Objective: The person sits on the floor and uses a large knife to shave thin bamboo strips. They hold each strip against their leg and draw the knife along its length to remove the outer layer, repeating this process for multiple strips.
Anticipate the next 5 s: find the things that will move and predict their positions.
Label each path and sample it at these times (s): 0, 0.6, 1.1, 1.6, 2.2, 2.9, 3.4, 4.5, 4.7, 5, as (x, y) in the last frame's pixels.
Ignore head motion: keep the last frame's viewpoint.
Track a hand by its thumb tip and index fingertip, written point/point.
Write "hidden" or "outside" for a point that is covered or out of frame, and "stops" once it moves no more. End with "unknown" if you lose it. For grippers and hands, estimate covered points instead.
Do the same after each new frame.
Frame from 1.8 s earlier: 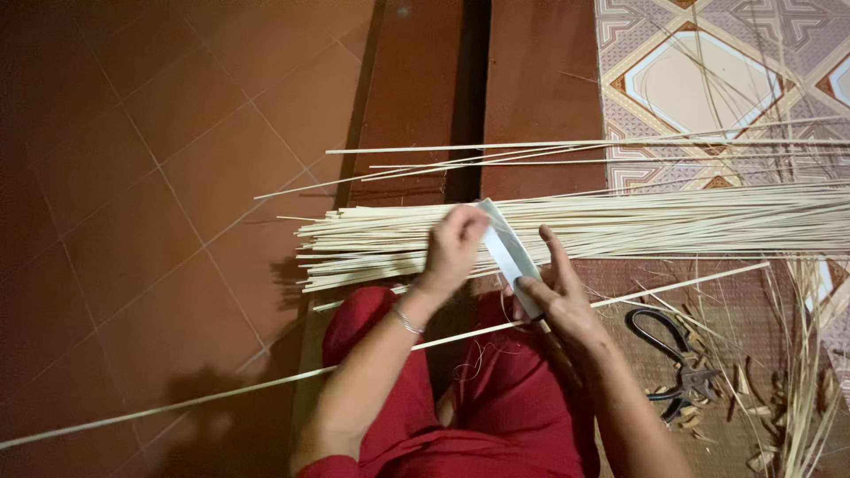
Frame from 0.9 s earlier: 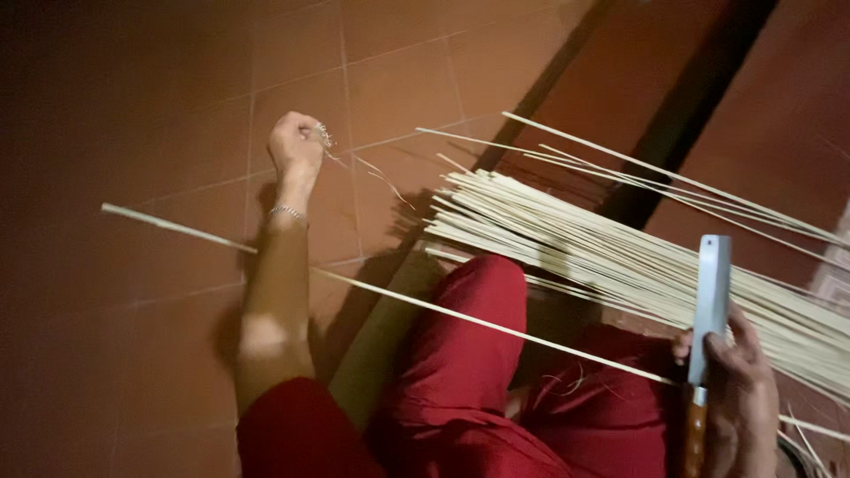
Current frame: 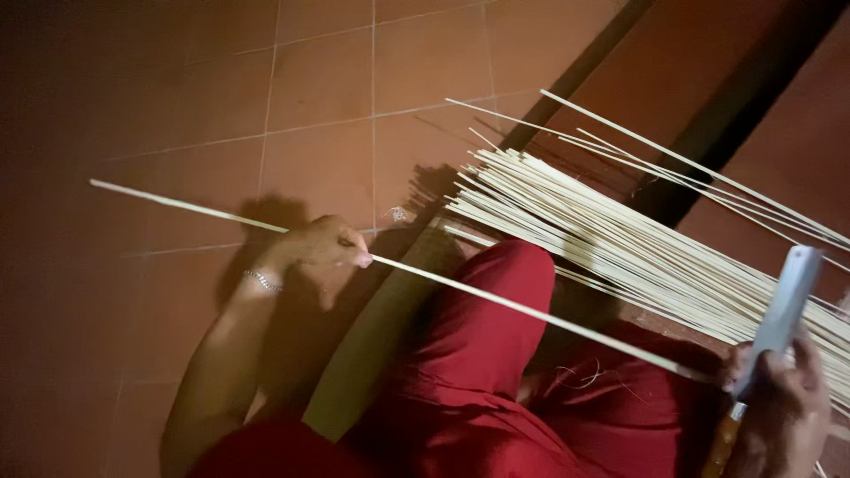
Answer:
large knife with wooden handle: (762, 352) (668, 353) outside (664, 359) (734, 358) (694, 356) (688, 359) (687, 377) (704, 378) (716, 376)
long thin bamboo strip: (471, 289) (722, 303) outside outside outside outside outside outside outside outside
left hand: (365, 263)/(362, 263) (615, 298)/(614, 302) (506, 283)/(504, 291) (625, 316)/(620, 324) (613, 314)/(614, 319) (615, 331)/(613, 350) (609, 337)/(610, 357) (591, 337)/(597, 340) (581, 336)/(588, 343) (546, 327)/(553, 335)
right hand: (774, 357)/(787, 333) (677, 348)/(685, 304) outside (672, 346)/(671, 325) (748, 349)/(751, 324) (703, 361)/(695, 335) (699, 361)/(689, 339) (697, 367)/(695, 346) (718, 369)/(709, 351) (731, 367)/(723, 353)

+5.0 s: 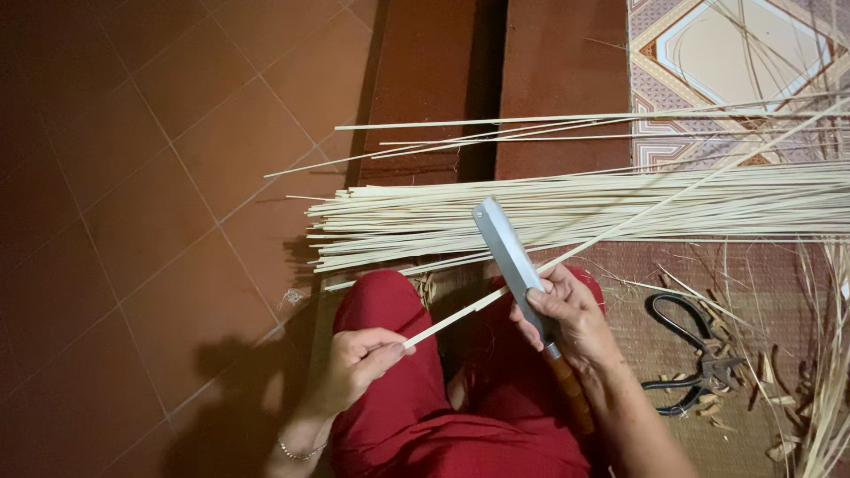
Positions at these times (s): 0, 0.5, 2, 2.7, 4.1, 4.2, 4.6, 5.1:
large knife with wooden handle: (531, 303) (542, 288) (491, 287) (538, 272) (552, 275) (527, 292) (479, 307) (514, 285)
long thin bamboo strip: (635, 218) (610, 229) (544, 247) (559, 242) (506, 266) (479, 277) (504, 276) (482, 285)
left hand: (397, 349)/(409, 350) (338, 366)/(349, 366) (426, 291)/(427, 290) (348, 321)/(350, 329) (387, 324)/(392, 326) (403, 318)/(405, 316) (439, 306)/(435, 304) (416, 314)/(410, 317)
right hand: (533, 290)/(528, 280) (547, 279)/(543, 267) (496, 283)/(502, 280) (544, 266)/(548, 257) (556, 272)/(555, 243) (529, 287)/(524, 256) (482, 305)/(475, 285) (521, 286)/(517, 277)

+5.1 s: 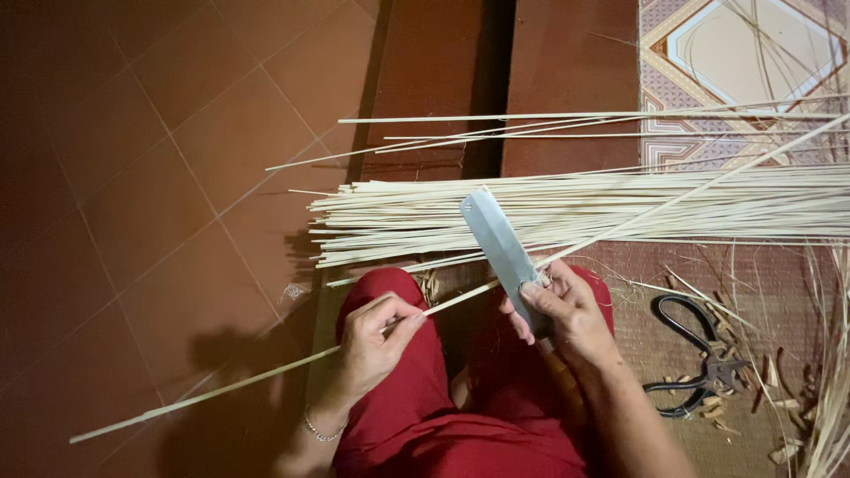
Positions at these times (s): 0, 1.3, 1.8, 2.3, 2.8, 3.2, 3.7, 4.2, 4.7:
large knife with wooden handle: (522, 287) (542, 281) (549, 277) (512, 292) (537, 286) (561, 276) (505, 300) (517, 291) (572, 272)
long thin bamboo strip: (489, 285) (477, 289) (477, 285) (473, 288) (480, 285) (409, 313) (458, 294) (382, 323) (373, 329)
left hand: (421, 315)/(415, 317) (406, 320)/(410, 315) (393, 315)/(396, 307) (461, 298)/(465, 294) (410, 312)/(415, 309) (385, 325)/(388, 323) (445, 303)/(449, 300) (445, 305)/(447, 297) (422, 310)/(426, 306)
right hand: (529, 288)/(525, 278) (547, 279)/(545, 265) (556, 276)/(558, 263) (521, 293)/(520, 279) (543, 286)/(545, 273) (570, 277)/(574, 264) (513, 301)/(511, 283) (525, 291)/(521, 275) (581, 270)/(575, 249)

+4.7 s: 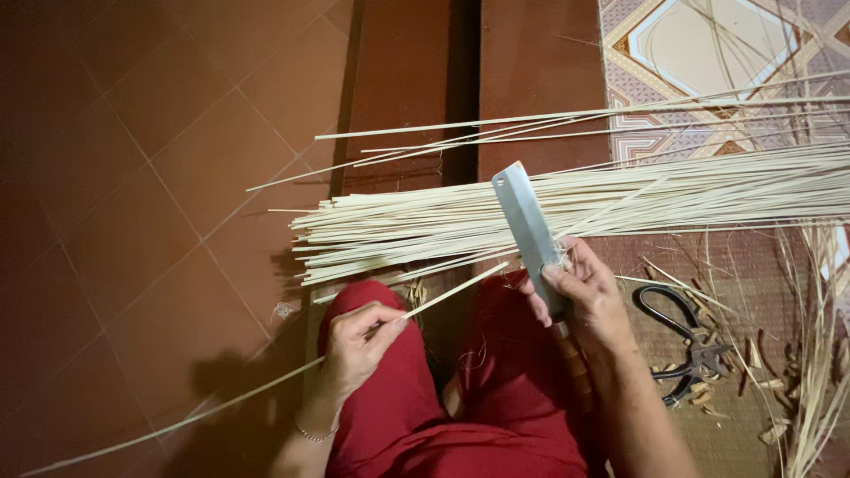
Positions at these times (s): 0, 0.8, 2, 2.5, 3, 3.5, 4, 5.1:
large knife with wooden handle: (543, 272) (642, 257) (557, 290) (526, 279) (534, 278) (489, 306) (501, 296) (541, 283)
long thin bamboo strip: (352, 345) (246, 367) outside (423, 243) (465, 243) (531, 245) (522, 265) (501, 276)
left hand: (402, 322)/(405, 317) (342, 314)/(348, 306) outside (237, 311)/(253, 305) (237, 315)/(249, 311) (431, 274)/(426, 276) (457, 291)/(455, 288) (418, 308)/(422, 306)
right hand: (551, 270)/(544, 250) (645, 230)/(640, 205) (557, 265)/(551, 227) (527, 257)/(518, 219) (537, 260)/(529, 229) (492, 299)/(480, 262) (510, 291)/(503, 280) (547, 276)/(547, 269)

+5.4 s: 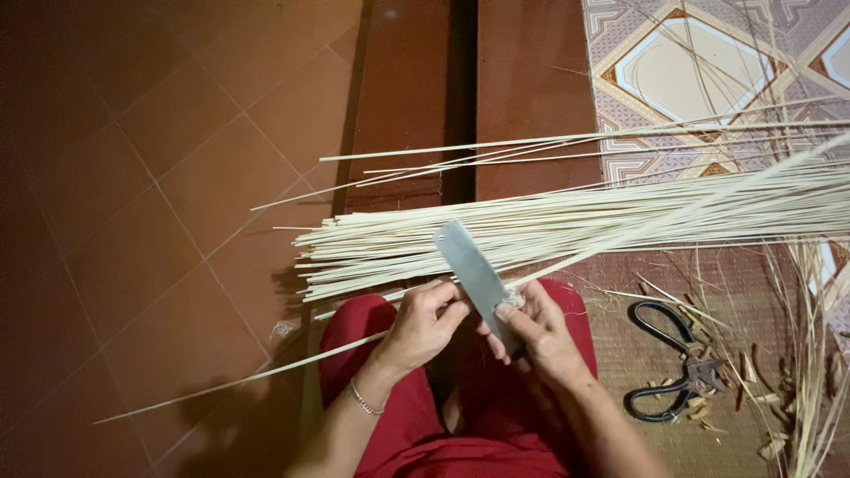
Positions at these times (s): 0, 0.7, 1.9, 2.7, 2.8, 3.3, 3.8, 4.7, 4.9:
large knife with wooden handle: (494, 311) (549, 285) (549, 287) (555, 288) (536, 296) (541, 291) (600, 276) (498, 316) (490, 321)
long thin bamboo strip: (515, 283) (474, 298) (458, 308) (436, 317) (410, 330) (392, 333) (327, 359) (396, 332) (393, 336)
left hand: (466, 303)/(465, 304) (417, 322)/(414, 327) (429, 324)/(433, 322) (430, 327)/(436, 321) (441, 320)/(447, 314) (422, 327)/(427, 320) (405, 333)/(410, 327) (447, 310)/(443, 324) (450, 312)/(441, 329)
right hand: (503, 305)/(503, 300) (560, 282)/(558, 273) (557, 286)/(558, 279) (562, 285)/(564, 281) (541, 293)/(543, 289) (549, 290)/(549, 284) (607, 270)/(603, 253) (502, 313)/(495, 294) (493, 317)/(487, 307)

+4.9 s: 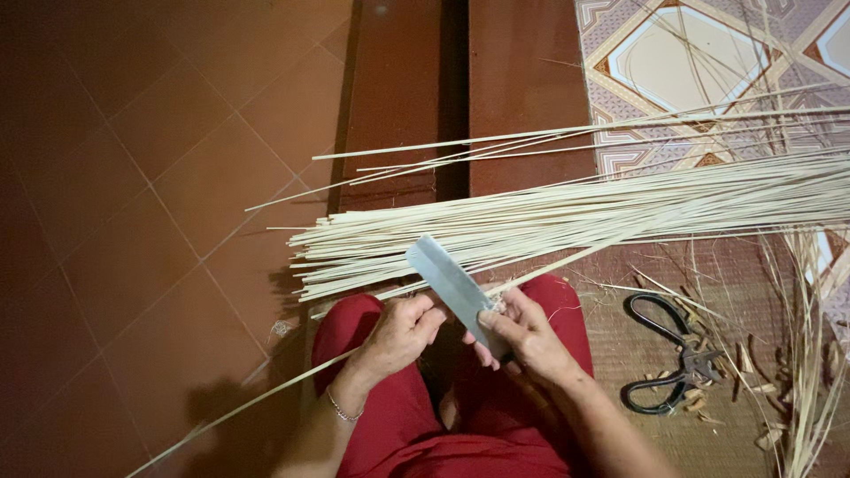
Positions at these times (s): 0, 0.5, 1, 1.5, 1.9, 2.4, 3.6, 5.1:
large knife with wooden handle: (482, 319) (526, 289) (577, 281) (592, 276) (584, 283) (533, 289) (518, 312) (520, 281)
long thin bamboo strip: (385, 336) (369, 342) (338, 354) (301, 368) (318, 367) (321, 369) hidden (522, 78)
left hand: (442, 311)/(434, 328) (431, 312)/(436, 319) (405, 329)/(410, 333) (393, 329)/(397, 338) (393, 315)/(401, 324) (413, 319)/(416, 321) unknown
right hand: (484, 315)/(479, 305) (533, 289)/(527, 282) (583, 275)/(579, 267) (604, 270)/(600, 265) (590, 272)/(581, 234) (540, 286)/(532, 259) (515, 283)/(511, 251) (521, 264)/(508, 245)

